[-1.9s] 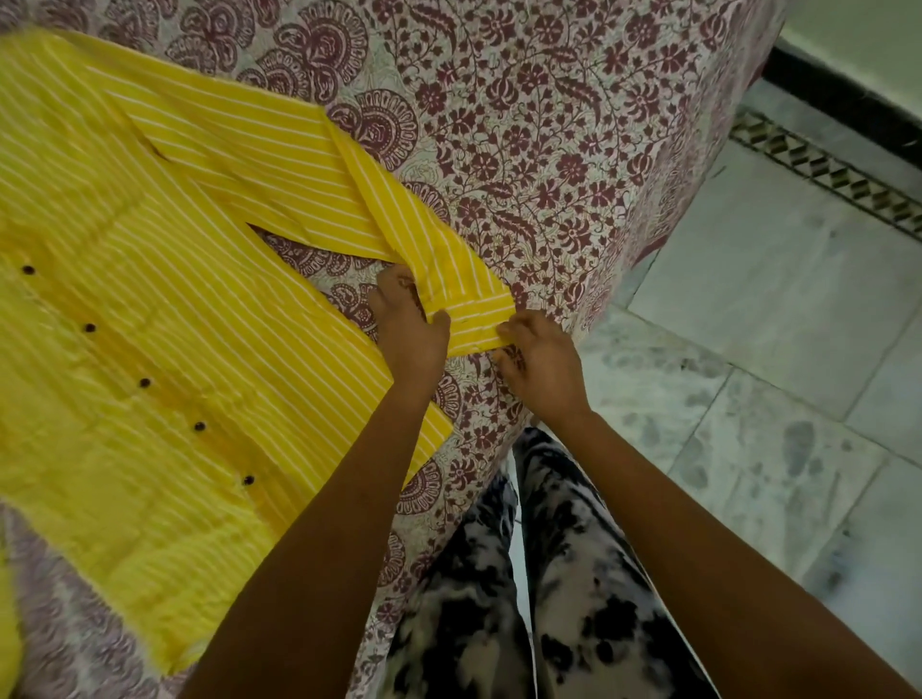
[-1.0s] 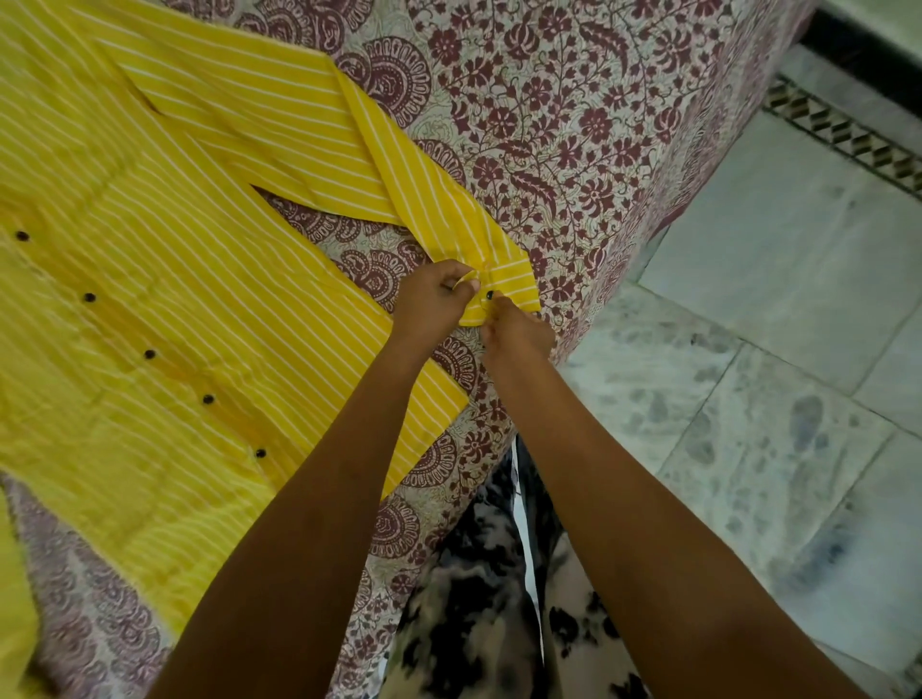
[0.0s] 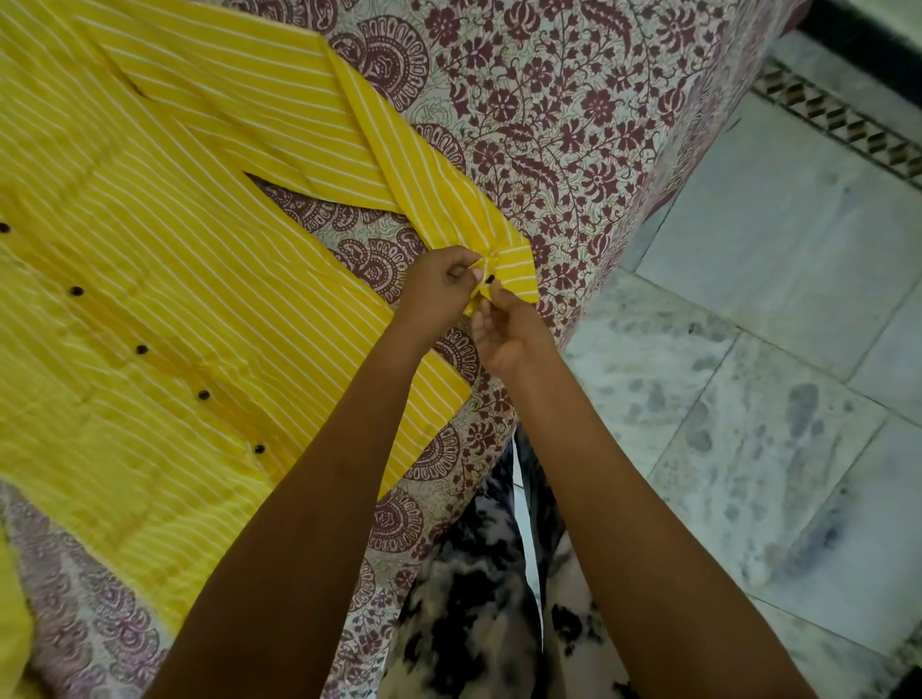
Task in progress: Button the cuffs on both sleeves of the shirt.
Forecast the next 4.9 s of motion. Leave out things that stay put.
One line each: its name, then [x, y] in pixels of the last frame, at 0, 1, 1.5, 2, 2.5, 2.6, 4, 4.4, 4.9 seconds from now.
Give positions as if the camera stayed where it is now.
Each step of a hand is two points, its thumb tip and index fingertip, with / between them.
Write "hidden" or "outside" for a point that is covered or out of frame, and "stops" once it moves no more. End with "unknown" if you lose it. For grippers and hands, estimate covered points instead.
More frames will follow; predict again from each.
yellow striped shirt: [84, 254] [89, 254] [87, 256] [87, 256] [86, 254] [86, 254] [113, 327] [138, 356] [138, 356]
left hand: [479, 266]/[482, 262] [468, 262]/[486, 280] [482, 274]/[481, 268] [474, 281]/[476, 289] [474, 261]/[481, 270] [446, 249]/[454, 254] [466, 265]/[469, 249] [221, 516]/[122, 462] outside
right hand: [488, 285]/[491, 289] [497, 285]/[518, 313] [488, 269]/[504, 302] [491, 278]/[484, 303] [489, 277]/[489, 305] [495, 279]/[485, 286] [583, 246]/[571, 225] [390, 414]/[374, 332] outside

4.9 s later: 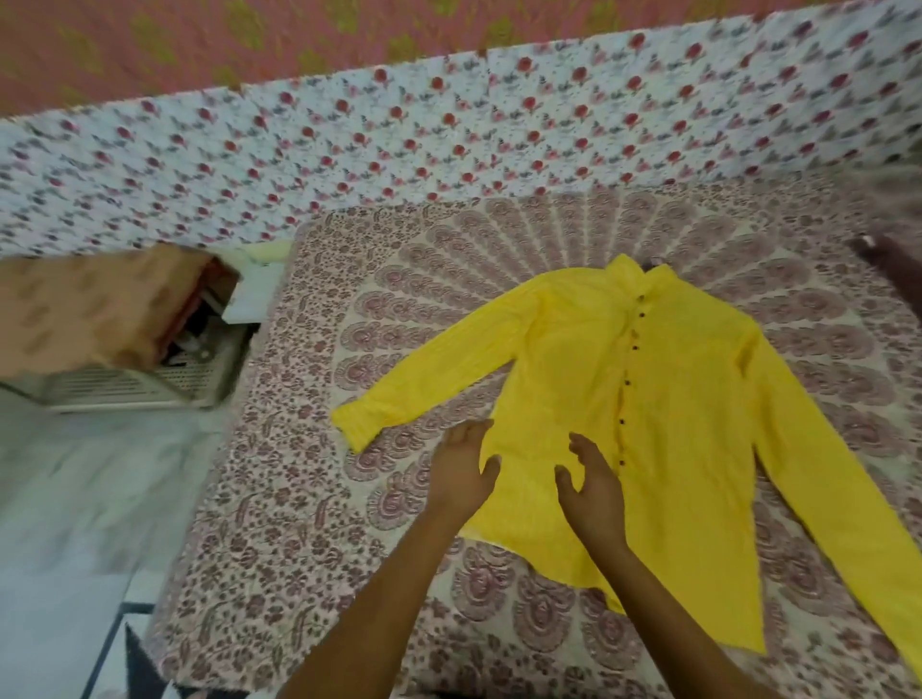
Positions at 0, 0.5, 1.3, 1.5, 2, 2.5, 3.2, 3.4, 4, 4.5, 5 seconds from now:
left hand: [497, 453]/[487, 419] [375, 435]/[369, 413] [397, 402]/[398, 398] [390, 408]/[392, 403] [398, 453]/[403, 449] [402, 450]/[404, 448] [417, 457]/[419, 455] [412, 454]/[413, 453] [411, 450]/[413, 448] [413, 451]/[417, 447] [416, 445]/[418, 447]
right hand: [556, 467]/[571, 435] [416, 442]/[426, 428] [427, 423]/[419, 430] [421, 436]/[419, 437] [423, 453]/[427, 451] [423, 453]/[425, 453] [426, 462]/[426, 457] [422, 460]/[421, 456] [420, 457]/[421, 454] [421, 457]/[416, 449] [416, 449]/[422, 449]

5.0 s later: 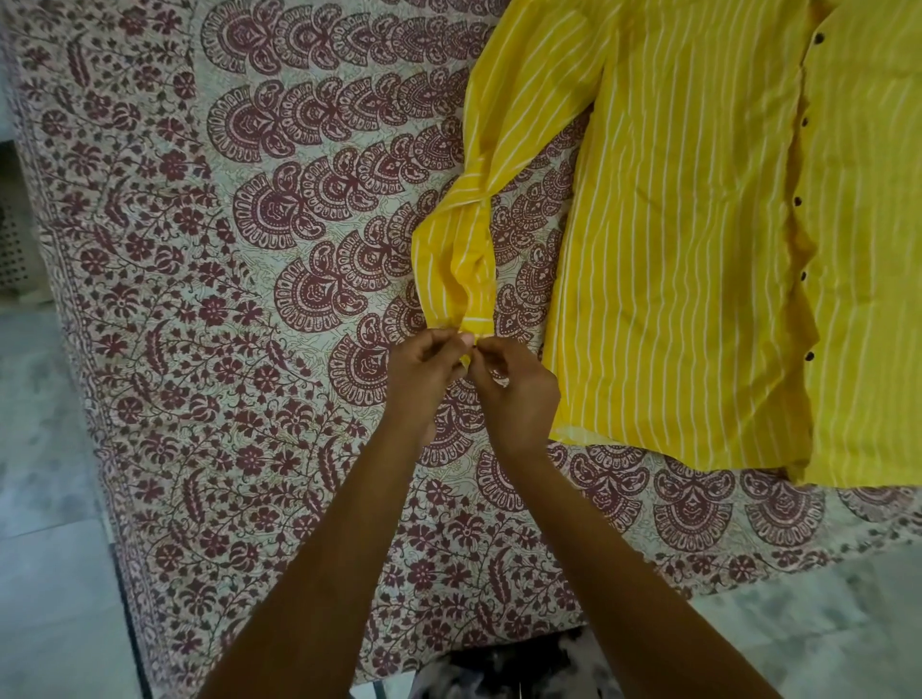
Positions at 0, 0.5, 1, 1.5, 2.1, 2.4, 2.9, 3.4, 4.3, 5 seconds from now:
yellow striped shirt: [791, 197] [790, 198] [790, 201] [790, 203] [789, 202] [787, 204] [788, 204] [790, 198] [788, 193] [760, 196]
left hand: [469, 337]/[473, 339] [466, 333]/[472, 338] [462, 333]/[458, 330] [463, 334]/[457, 332] [484, 336]/[466, 332] [474, 318]/[471, 313] [454, 318]/[449, 299] [423, 328]/[430, 308] [362, 359]/[378, 362] [571, 266]/[542, 199]
right hand: [475, 348]/[481, 340] [479, 352]/[478, 338] [480, 346]/[481, 328] [485, 342]/[485, 332] [498, 340]/[495, 336] [497, 332]/[494, 329] [496, 327]/[493, 329] [477, 352]/[453, 358] [443, 375]/[462, 368] [705, 278]/[740, 228]

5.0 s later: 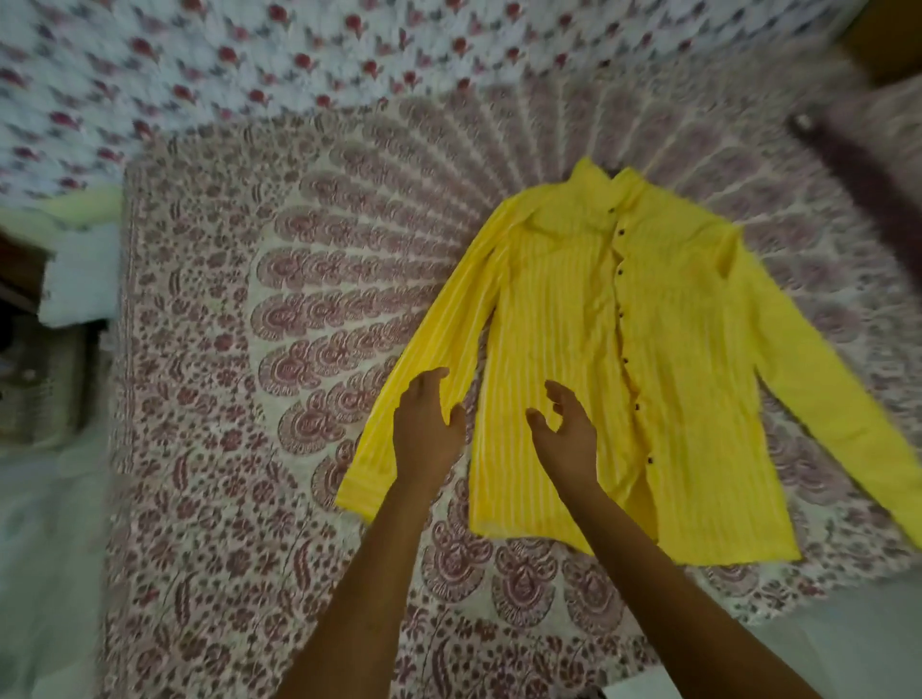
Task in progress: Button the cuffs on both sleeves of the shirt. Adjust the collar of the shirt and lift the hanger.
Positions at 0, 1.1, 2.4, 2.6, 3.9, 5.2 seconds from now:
yellow striped shirt: [624, 368] [624, 368] [612, 378] [614, 374] [613, 380] [612, 386]
black hanger with metal hook: [612, 174] [612, 174] [648, 195] [655, 190] [663, 194] [667, 226]
left hand: [459, 400]/[444, 365] [620, 203]/[606, 187] [622, 237]/[610, 211] [637, 226]/[624, 203] [635, 231]/[628, 204] [620, 264]/[621, 231]
right hand: [530, 404]/[549, 378] [670, 208]/[676, 194] [668, 183]/[680, 196] [674, 187]/[680, 198] [675, 205]/[678, 213] [696, 207]/[698, 217]

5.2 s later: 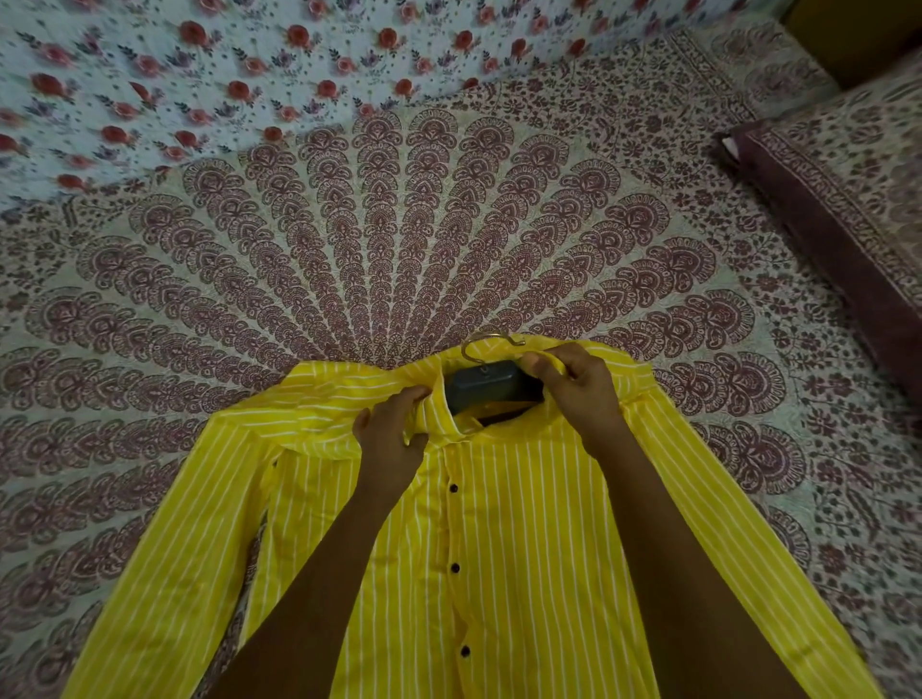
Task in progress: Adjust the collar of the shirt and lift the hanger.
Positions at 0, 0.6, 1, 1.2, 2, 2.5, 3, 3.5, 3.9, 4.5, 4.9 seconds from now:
yellow striped shirt: [461, 576] [457, 575] [458, 576] [459, 574] [458, 580] [458, 575] [457, 581] [456, 586] [459, 581] [470, 640] [468, 655]
black hanger with metal hook: [490, 385] [492, 375] [492, 383] [492, 384] [486, 403] [490, 399] [492, 399] [491, 396] [487, 406] [501, 432] [488, 397]
left hand: [432, 437]/[429, 386] [446, 350]/[433, 394] [404, 353]/[420, 361] [458, 358]/[448, 383] [439, 369]/[435, 387] [422, 391]/[418, 383] [408, 417]/[405, 408] [386, 439]/[406, 409] [417, 379]/[421, 380] [415, 462]/[402, 452] [401, 457]/[408, 462]
right hand: [529, 354]/[532, 373] [526, 339]/[530, 364] [522, 339]/[527, 366] [518, 338]/[527, 363] [515, 348]/[511, 371] [523, 346]/[516, 358] [537, 345]/[531, 361] [539, 348]/[556, 384] [521, 360]/[514, 362] [553, 366]/[545, 391] [561, 390]/[567, 384]

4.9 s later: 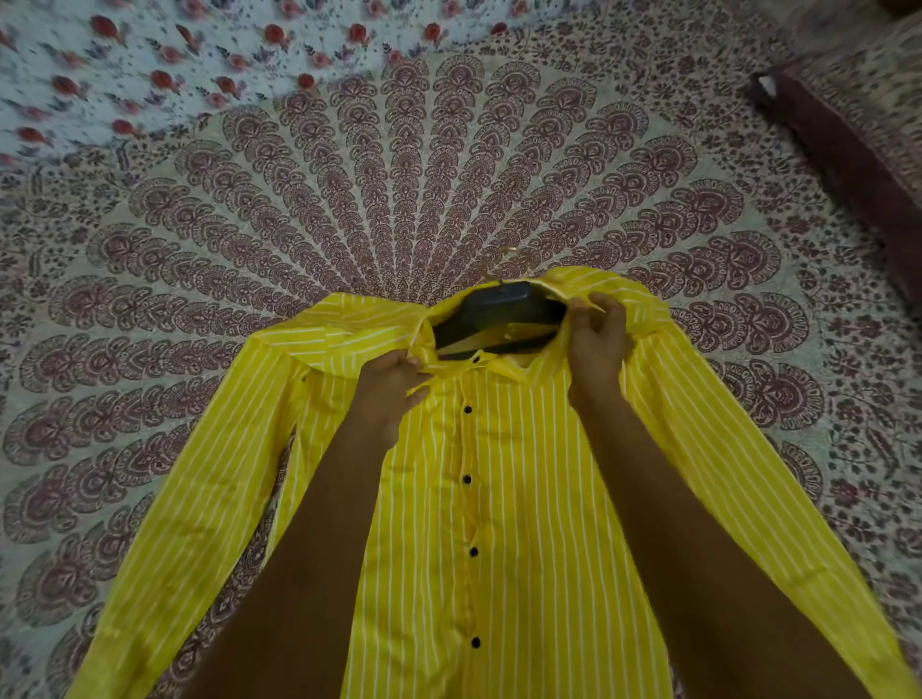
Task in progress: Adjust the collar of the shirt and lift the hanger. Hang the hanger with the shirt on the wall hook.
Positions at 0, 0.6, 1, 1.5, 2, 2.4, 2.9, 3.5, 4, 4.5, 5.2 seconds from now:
yellow striped shirt: [474, 536] [470, 535] [468, 539] [470, 546] [472, 546] [475, 545] [477, 549] [479, 623] hidden hidden hidden
black hanger with metal hook: [501, 308] [488, 280] [488, 309] [491, 306] [491, 311] [497, 300] [499, 305] [479, 161] hidden hidden hidden
left hand: [418, 363]/[425, 363] [421, 377]/[439, 356] [397, 358]/[421, 351] [421, 402]/[428, 395] [430, 406]/[400, 367] [465, 345]/[440, 307] [475, 338]/[455, 312] [397, 230]/[415, 183] unknown
right hand: [573, 304]/[579, 301] [478, 286]/[528, 238] [472, 297]/[495, 285] [473, 296]/[497, 276] [478, 304]/[498, 283] [559, 346]/[570, 322] [543, 363]/[558, 374] [604, 223]/[610, 179] unknown

